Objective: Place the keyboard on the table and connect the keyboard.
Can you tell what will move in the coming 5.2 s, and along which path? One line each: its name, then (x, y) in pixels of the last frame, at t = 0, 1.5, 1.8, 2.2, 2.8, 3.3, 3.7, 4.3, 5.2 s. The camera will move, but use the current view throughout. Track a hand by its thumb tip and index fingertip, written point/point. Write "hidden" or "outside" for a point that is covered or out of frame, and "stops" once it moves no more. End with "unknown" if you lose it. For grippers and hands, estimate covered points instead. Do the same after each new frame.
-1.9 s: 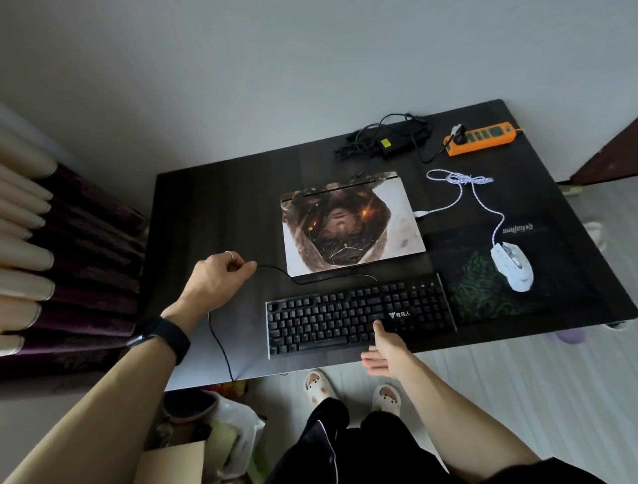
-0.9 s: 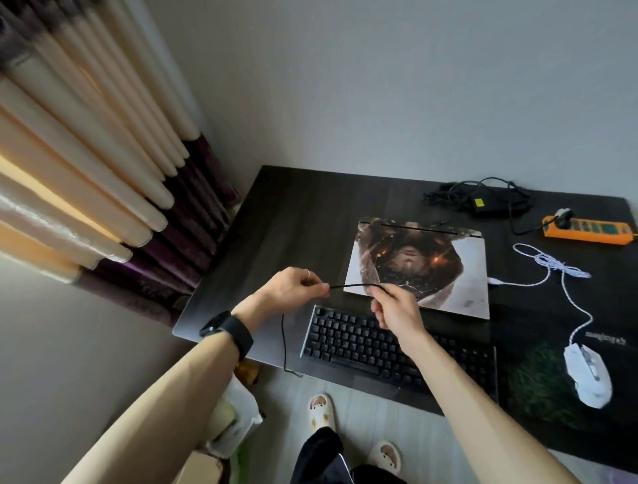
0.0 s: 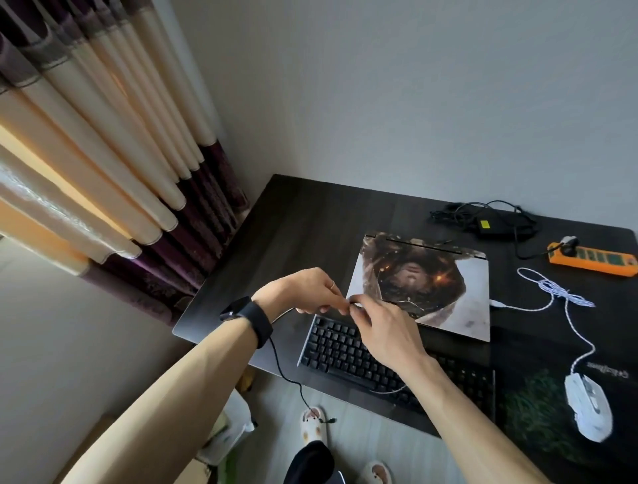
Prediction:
black keyboard USB cable: (349, 303) (304, 188) (306, 208) (307, 208) (299, 214) (285, 203) (294, 187) (288, 226) (291, 218)
left hand: (350, 306)/(341, 314) (268, 180)/(271, 189) (291, 207)/(291, 212) (298, 214)/(297, 219) (255, 171)/(260, 182) (245, 160)/(250, 157) (258, 167)/(265, 164) (271, 204)/(250, 195) (312, 242)/(319, 234)
right hand: (353, 306)/(349, 293) (313, 241)/(308, 247) (323, 234)/(336, 226) (308, 215)/(317, 225) (340, 238)/(333, 238) (283, 239)/(306, 225) (265, 233)/(282, 209) (321, 237)/(325, 246) (324, 239)/(325, 241)

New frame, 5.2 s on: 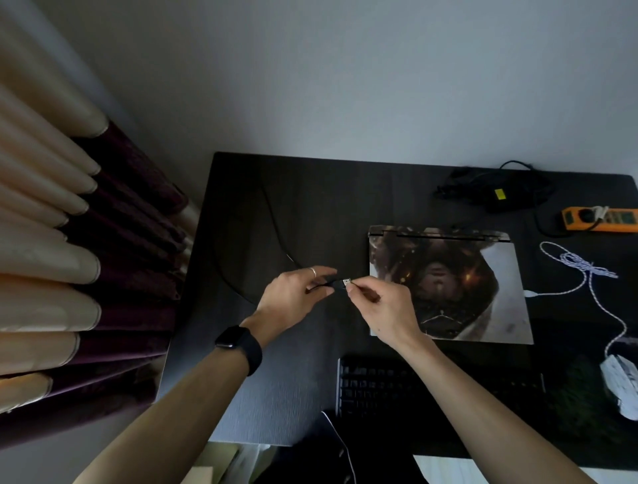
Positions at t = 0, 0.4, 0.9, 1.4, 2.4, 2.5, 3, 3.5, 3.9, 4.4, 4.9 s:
black keyboard: (439, 394) (439, 394) (439, 394) (439, 394) (439, 394) (439, 394) (439, 394) (439, 394) (439, 394) (441, 406) (467, 419)
black keyboard USB cable: (291, 259) (299, 268) (286, 259) (311, 263) (314, 255) (315, 254) (318, 257) (316, 259) (320, 281) stops
left hand: (330, 288)/(333, 271) (329, 293)/(327, 280) (332, 280)/(335, 269) (347, 293)/(350, 282) (353, 286)/(358, 278) (355, 287)/(359, 279) (359, 287)/(362, 279) (355, 284)/(356, 278) (347, 320)/(349, 293) (363, 370)/(333, 362) (378, 413)/(360, 384)
right hand: (349, 285)/(349, 285) (344, 293)/(346, 287) (344, 337)/(341, 336) (383, 294)/(386, 282) (371, 262)/(378, 251) (372, 263)/(377, 252) (377, 271)/(377, 252) (377, 270)/(378, 251) (399, 296)/(405, 273) (468, 435)/(505, 445) (485, 467)/(508, 448)

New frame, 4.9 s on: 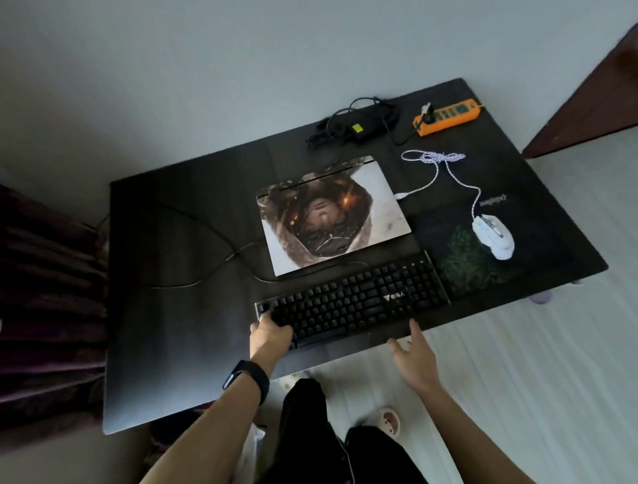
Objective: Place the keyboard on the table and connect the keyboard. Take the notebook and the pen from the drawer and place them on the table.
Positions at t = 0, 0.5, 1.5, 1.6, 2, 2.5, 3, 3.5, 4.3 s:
black keyboard: (353, 301) (402, 326) hidden hidden hidden hidden hidden hidden hidden
left hand: (287, 330)/(274, 316) outside unknown
right hand: (389, 338)/(412, 319) outside unknown

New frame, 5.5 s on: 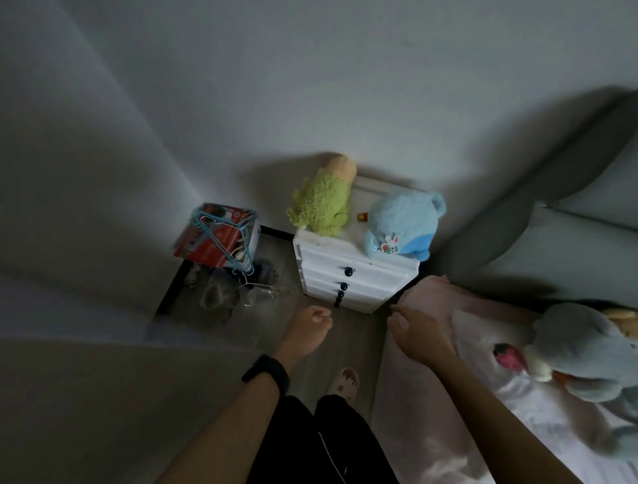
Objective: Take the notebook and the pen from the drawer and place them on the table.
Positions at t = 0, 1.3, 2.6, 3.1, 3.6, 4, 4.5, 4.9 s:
white plastic drawer: (351, 265) (345, 289) (347, 287) (347, 287) (347, 287) (347, 287) (351, 289) (353, 270)
lavender illustrated notebook: hidden (327, 271) (333, 281) (335, 283) (329, 275) (313, 284) (277, 314) (285, 318)
black pen: hidden (356, 272) (358, 270) (361, 274) (363, 279) (375, 306) (349, 335) (357, 295)
left hand: (327, 322)/(329, 317) (335, 319)/(341, 319) (322, 277)/(308, 275) (319, 269)/(315, 280) (311, 262)/(307, 275) (299, 274)/(296, 284) (264, 310)/(257, 324) (271, 312)/(267, 327)
right hand: (391, 316)/(390, 309) (388, 286)/(397, 259) (357, 278)/(361, 286) (359, 278)/(364, 283) (357, 285)/(364, 290) (366, 306)/(368, 311) (342, 334)/(342, 338) (355, 287)/(353, 284)

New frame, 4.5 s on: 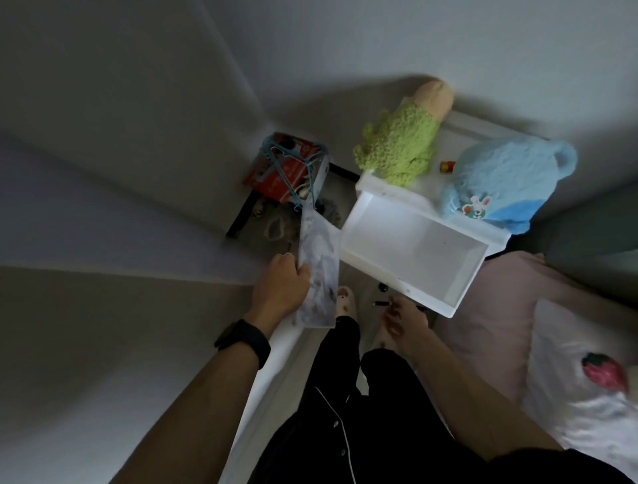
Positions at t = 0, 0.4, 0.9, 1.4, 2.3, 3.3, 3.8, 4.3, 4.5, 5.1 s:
white plastic drawer: (411, 254) (418, 232) (423, 229) (423, 229) hidden hidden hidden hidden hidden hidden
lavender illustrated notebook: (318, 269) (325, 276) (330, 302) (237, 449) outside outside outside hidden hidden hidden
black pen: (397, 304) (416, 263) (429, 273) (298, 380) outside outside outside hidden hidden hidden
left hand: (305, 262)/(295, 276) (312, 266)/(305, 281) (319, 292)/(311, 310) (214, 460)/(218, 469) outside outside outside unknown
right hand: (389, 301)/(388, 305) (415, 254)/(414, 248) (414, 270)/(407, 280) (295, 392)/(305, 411) outside outside outside unknown

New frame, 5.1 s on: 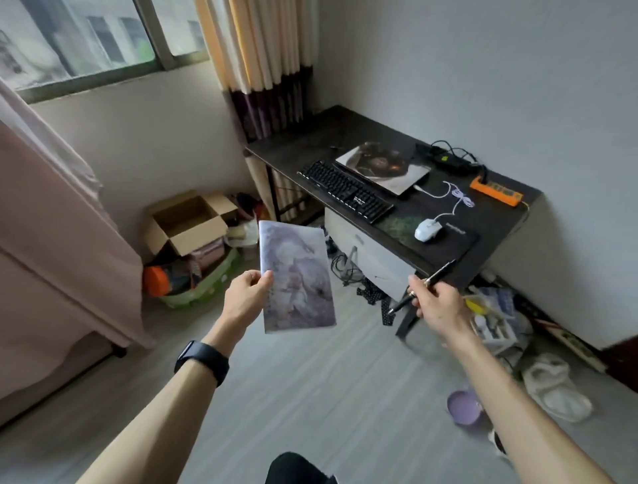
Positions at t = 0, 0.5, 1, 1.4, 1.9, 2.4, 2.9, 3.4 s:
lavender illustrated notebook: (296, 277) (268, 170) (275, 140) (286, 144) (299, 146) stops
black pen: (423, 286) (348, 180) (327, 152) (322, 141) (311, 144) stops
left hand: (272, 270)/(271, 287) (253, 161)/(255, 174) (266, 131)/(262, 139) (278, 137)/(273, 142) (292, 136)/(288, 143) (288, 136)/(290, 135) stops
right hand: (411, 275)/(411, 302) (341, 173)/(341, 188) (322, 149)/(323, 159) (318, 135)/(319, 147) (311, 140)/(309, 147) stops

